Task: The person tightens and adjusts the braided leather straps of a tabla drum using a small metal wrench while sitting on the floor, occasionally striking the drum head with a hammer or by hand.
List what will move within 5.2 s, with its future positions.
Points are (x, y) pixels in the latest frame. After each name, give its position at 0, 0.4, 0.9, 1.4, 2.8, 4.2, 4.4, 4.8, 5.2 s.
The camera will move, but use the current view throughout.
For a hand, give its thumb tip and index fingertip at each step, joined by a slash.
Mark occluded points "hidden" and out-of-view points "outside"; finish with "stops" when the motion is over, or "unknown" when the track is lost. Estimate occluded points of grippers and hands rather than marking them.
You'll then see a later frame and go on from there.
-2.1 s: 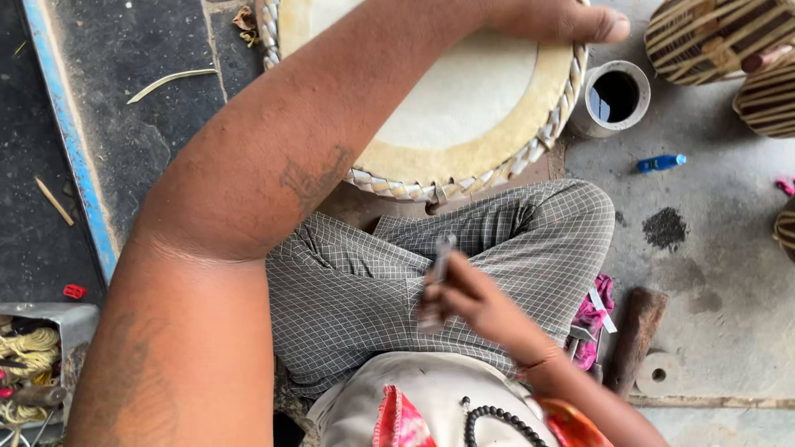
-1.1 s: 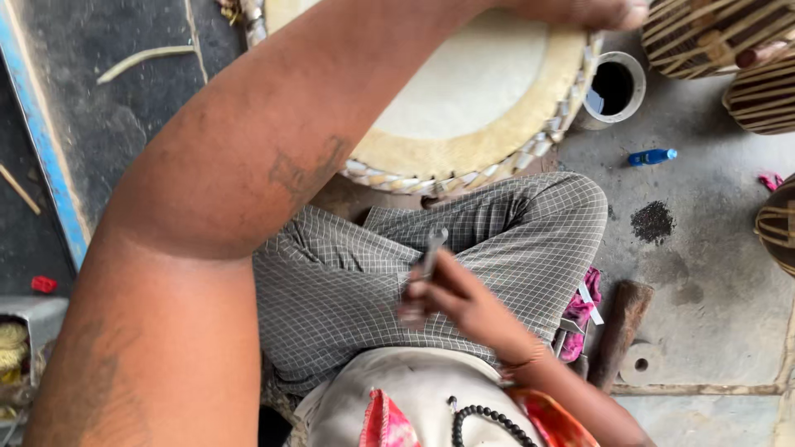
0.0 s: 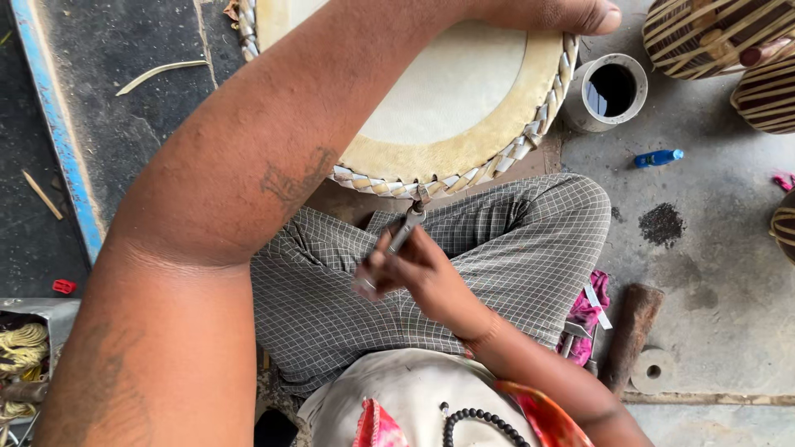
small metal wrench: (394, 246) (451, 225) (396, 268) (453, 221) (399, 271) (418, 248) (447, 225) (390, 266) (416, 257)
left hand: (616, 21)/(564, 31) (611, 32)/(557, 31) (612, 21)/(553, 39) (612, 43)/(553, 44) (585, 19)/(544, 6) (596, 34)/(555, 21) (600, 31)/(562, 18) (588, 12)/outside (601, 26)/(557, 20)
right hand: (383, 253)/(379, 248) (449, 230)/(443, 241) (399, 265)/(395, 264) (465, 224)/(462, 241) (399, 271)/(393, 271) (419, 251)/(417, 262) (455, 232)/(455, 255) (393, 263)/(384, 264) (415, 258)/(408, 265)

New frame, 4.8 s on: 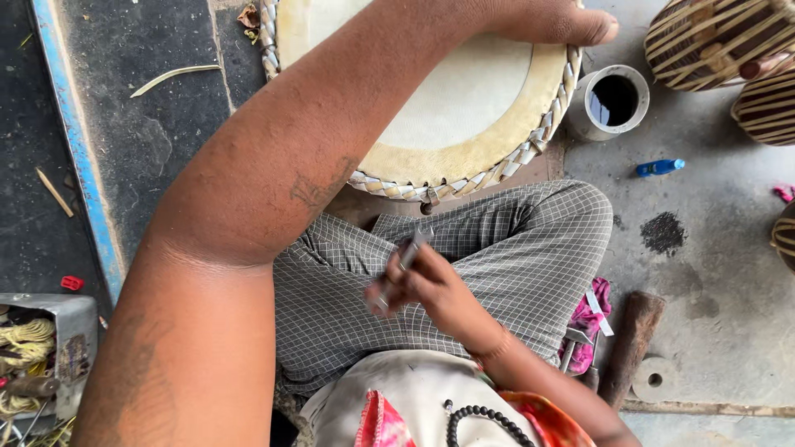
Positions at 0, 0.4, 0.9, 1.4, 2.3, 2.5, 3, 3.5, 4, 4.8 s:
small metal wrench: (400, 267) (425, 259) (437, 273) (408, 267) (378, 239) (378, 253) (454, 245) (425, 273) (392, 255) (444, 250)
large drum with cream head and braided rim: (421, 56) (424, 74) (422, 61) (425, 72) (419, 58) (421, 73) (422, 79) (414, 62) (422, 65) (424, 61)
left hand: (595, 24)/(540, 9) (609, 37)/(565, 30) (604, 35)/(560, 28) (609, 49)/(575, 22) (602, 39)/(569, 12) (604, 50)/(572, 23) (600, 69)/(568, 25) (598, 37)/(558, 23) (591, 48)/(561, 25) (598, 47)/(577, 16)
right hand: (403, 265)/(394, 266) (424, 260)/(417, 267) (436, 276)/(432, 283) (411, 257)/(405, 266) (384, 231)/(368, 235) (392, 237)/(372, 251) (448, 248)/(466, 275) (423, 274)/(415, 279) (390, 246)/(379, 251) (444, 264)/(440, 270)

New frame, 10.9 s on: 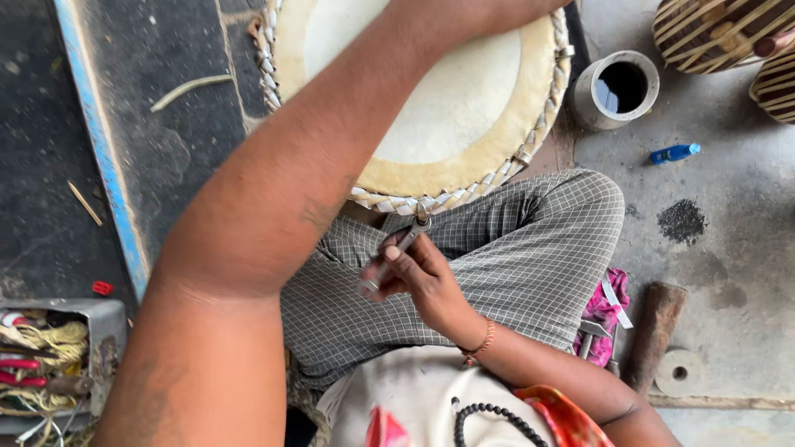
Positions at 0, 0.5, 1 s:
small metal wrench: (396, 252) (458, 245) (401, 263)
right hand: (394, 249)/(387, 253) (464, 254)/(463, 263) (391, 260)/(388, 265)

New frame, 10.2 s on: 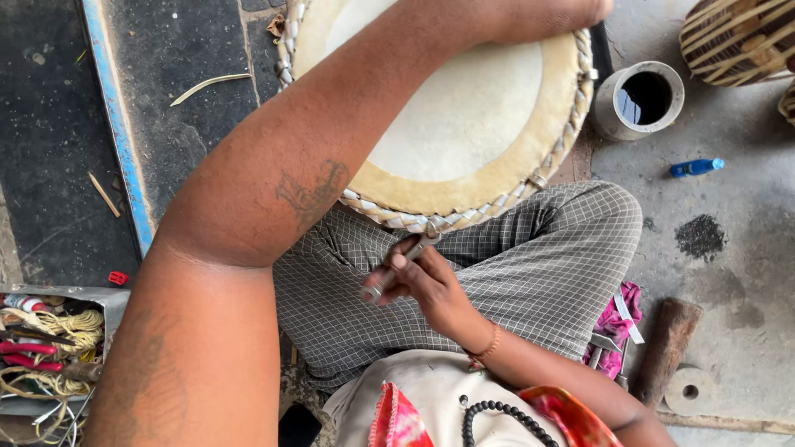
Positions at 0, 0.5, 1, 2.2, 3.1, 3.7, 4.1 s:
small metal wrench: (401, 262) (467, 253) (400, 260) (459, 267) (460, 247) (406, 259) (452, 259)
right hand: (404, 254)/(395, 259) (473, 253)/(474, 276) (396, 255)/(385, 260) (458, 272)/(456, 283) (464, 255)/(466, 277) (404, 261)/(396, 264) (451, 257)/(450, 274)

